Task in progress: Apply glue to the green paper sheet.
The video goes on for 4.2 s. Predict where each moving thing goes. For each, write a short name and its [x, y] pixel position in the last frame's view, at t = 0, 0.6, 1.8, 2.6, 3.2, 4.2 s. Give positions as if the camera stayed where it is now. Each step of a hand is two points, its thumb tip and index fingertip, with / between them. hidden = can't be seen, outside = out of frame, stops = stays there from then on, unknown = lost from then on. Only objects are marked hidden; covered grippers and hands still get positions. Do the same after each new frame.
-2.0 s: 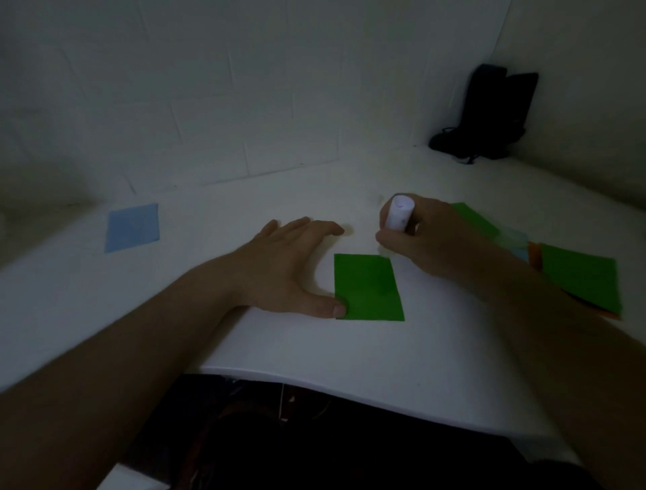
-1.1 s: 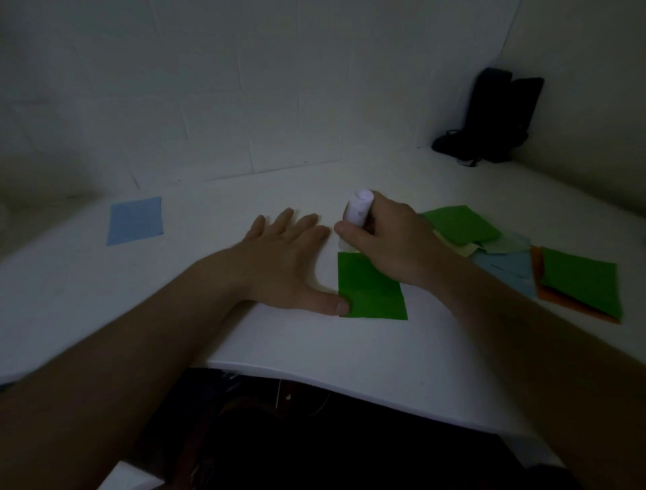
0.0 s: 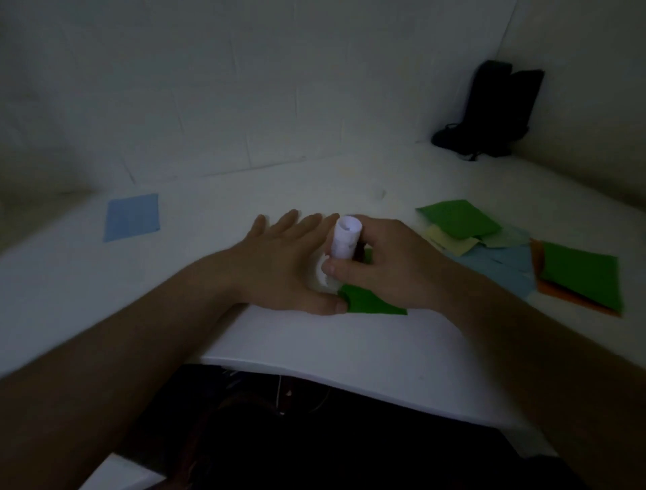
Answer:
white glue stick: [340, 252] [361, 239] [374, 257] [406, 259] [411, 259] [390, 243]
right hand: [327, 258]/[336, 254] [338, 248]/[352, 243] [360, 267]/[376, 266] [389, 263]/[393, 271] [394, 264]/[400, 271] [365, 249]/[376, 257]

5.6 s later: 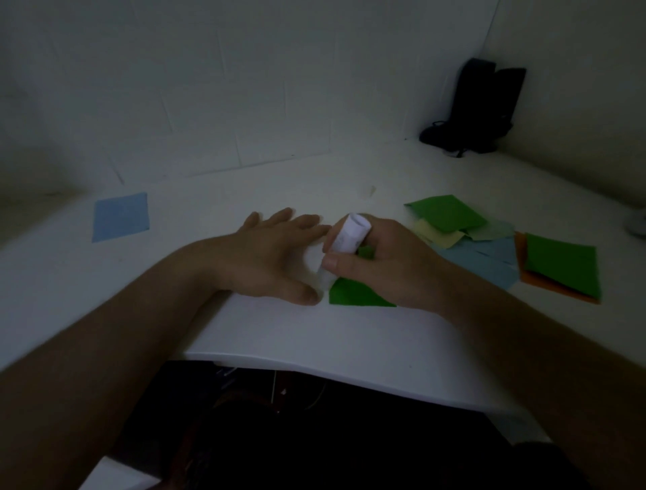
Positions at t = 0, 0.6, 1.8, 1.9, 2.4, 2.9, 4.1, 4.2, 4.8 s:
white glue stick: [342, 249] [358, 259] [394, 244] [383, 252] [381, 236] [334, 258] [367, 263] [382, 261] [376, 264]
left hand: [316, 298]/[329, 224] [335, 300]/[331, 221] [333, 298]/[331, 227] [333, 299]/[331, 228] [322, 295]/[330, 229] [319, 248]/[333, 239] [319, 250]/[329, 227] stops
right hand: [324, 258]/[327, 252] [349, 268]/[359, 263] [375, 249]/[384, 255] [367, 258]/[377, 263] [357, 243]/[369, 252] [316, 266]/[326, 265] [355, 271]/[368, 271] [368, 270]/[381, 272] [363, 274]/[373, 273]

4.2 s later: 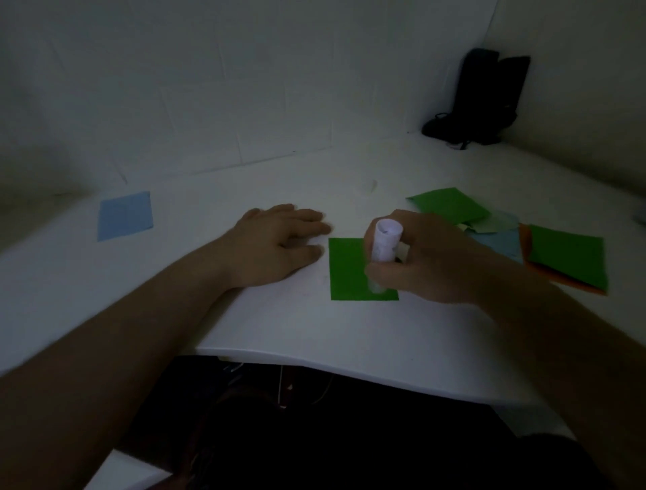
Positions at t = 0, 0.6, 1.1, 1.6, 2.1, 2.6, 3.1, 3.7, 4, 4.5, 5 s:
white glue stick: [383, 255] [377, 258] [379, 246] [339, 254] [339, 263] [341, 260] [375, 261] [393, 261] [405, 247] [398, 249] [397, 253]
right hand: [369, 264]/[382, 265] [364, 268]/[374, 267] [357, 255]/[370, 259] [323, 261]/[331, 261] [320, 273]/[332, 268] [321, 270]/[335, 265] [362, 271]/[366, 266] [377, 272]/[387, 269] [390, 257]/[393, 258] [381, 260]/[389, 261] [382, 264]/[390, 265]

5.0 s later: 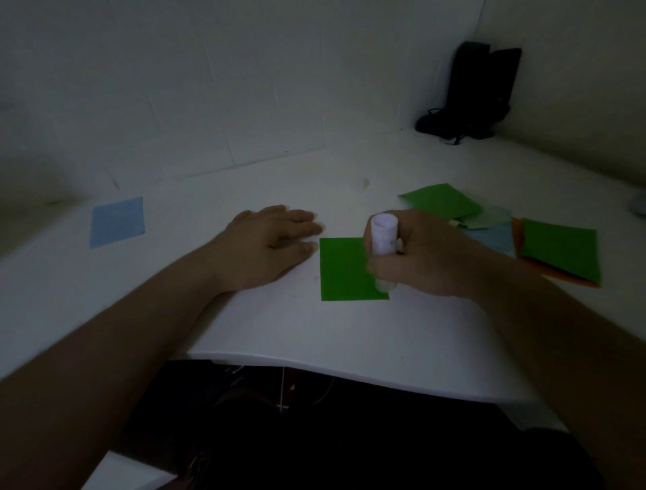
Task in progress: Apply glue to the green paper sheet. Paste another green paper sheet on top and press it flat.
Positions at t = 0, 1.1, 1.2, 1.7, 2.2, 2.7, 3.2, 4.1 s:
white glue stick: [385, 252] [325, 264] [332, 246] [337, 214] [346, 202] [343, 176] [331, 167] [312, 163]
left hand: [311, 240]/[321, 223] [292, 239]/[319, 234] [291, 237]/[320, 235] [282, 233]/[322, 224] [289, 221]/[305, 216] [305, 150]/[307, 154] [344, 192]/[337, 176] [321, 185]/[308, 147]
right hand: [370, 264]/[378, 264] [301, 270]/[319, 270] [306, 248]/[322, 255] [321, 219]/[334, 222] [331, 204]/[346, 211] [346, 182]/[326, 149] [366, 187]/[322, 152] [412, 207]/[440, 145]

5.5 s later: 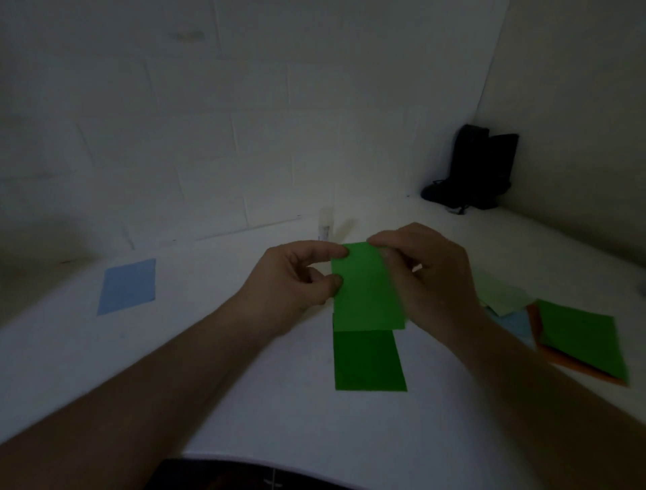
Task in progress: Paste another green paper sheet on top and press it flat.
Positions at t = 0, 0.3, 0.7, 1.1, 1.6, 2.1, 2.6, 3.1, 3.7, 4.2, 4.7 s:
green paper sheet: [366, 287] [358, 282] [367, 317] [373, 325] [372, 324] [368, 331] [369, 336] stops
left hand: [337, 282]/[347, 255] [325, 279]/[342, 271] [345, 326]/[355, 295] [348, 340]/[360, 309] [357, 351]/[365, 321] [358, 368]/[359, 334] [357, 379]/[355, 339] [357, 373]/[354, 337] [350, 374]/[351, 342] stops
right hand: [393, 245]/[376, 238] [384, 271]/[376, 259] [389, 325]/[385, 303] [393, 332]/[380, 289] [390, 343]/[382, 318] [387, 372]/[375, 325] [388, 361]/[381, 329] [385, 369]/[377, 326] [384, 371]/[377, 327] [386, 376]/[377, 329] [385, 378]/[376, 331]

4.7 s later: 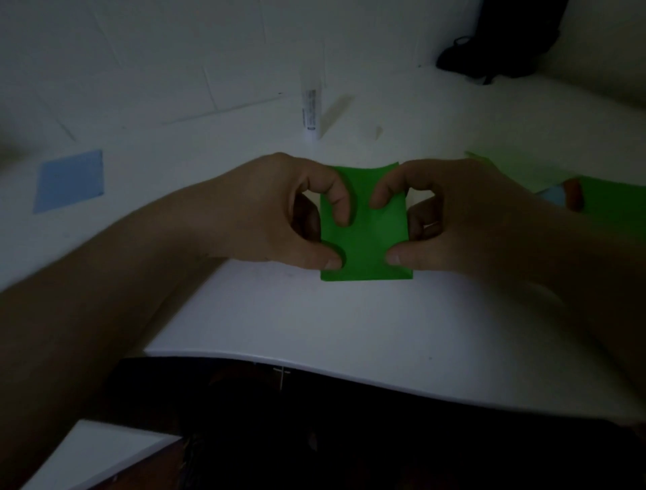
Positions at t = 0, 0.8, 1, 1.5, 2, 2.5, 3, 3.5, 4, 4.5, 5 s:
left hand: [341, 266]/[343, 225] [346, 264]/[347, 224] [339, 259]/[345, 224] [337, 256]/[342, 225] [336, 255]/[340, 225] [340, 257]/[343, 227] [344, 262]/[346, 226] [349, 276]/[355, 222] [344, 272]/[353, 222] stops
right hand: [385, 266]/[376, 210] [363, 280]/[365, 218] [358, 279]/[358, 215] [371, 283]/[366, 224] [373, 285]/[373, 226] [367, 282]/[367, 222] [372, 283]/[369, 224] [367, 284]/[362, 222] [386, 271]/[384, 231] [389, 278]/[386, 233] [385, 266]/[380, 234]

